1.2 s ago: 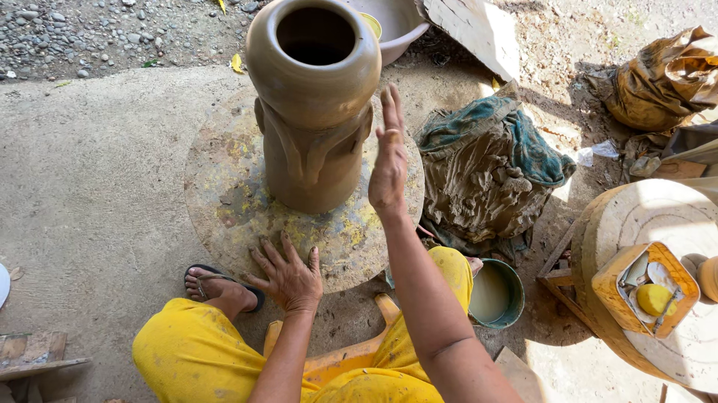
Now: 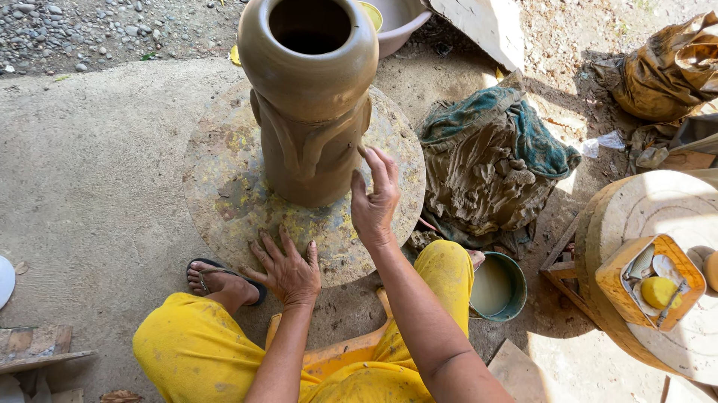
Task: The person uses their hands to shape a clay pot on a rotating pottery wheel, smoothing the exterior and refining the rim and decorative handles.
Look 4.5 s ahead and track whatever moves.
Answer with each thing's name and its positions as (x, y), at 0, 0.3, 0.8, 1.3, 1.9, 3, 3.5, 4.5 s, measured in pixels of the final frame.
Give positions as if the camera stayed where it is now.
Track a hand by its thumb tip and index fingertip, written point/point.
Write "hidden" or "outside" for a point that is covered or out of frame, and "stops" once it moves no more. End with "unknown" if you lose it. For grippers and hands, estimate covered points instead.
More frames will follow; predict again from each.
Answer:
right hand: (358, 174)/(362, 150) (350, 167)/(353, 143) (346, 159)/(353, 146) (341, 160)/(347, 153) (377, 171)/(378, 135) (370, 119)/(374, 111) (374, 142)/(382, 106) (365, 157)/(376, 131)

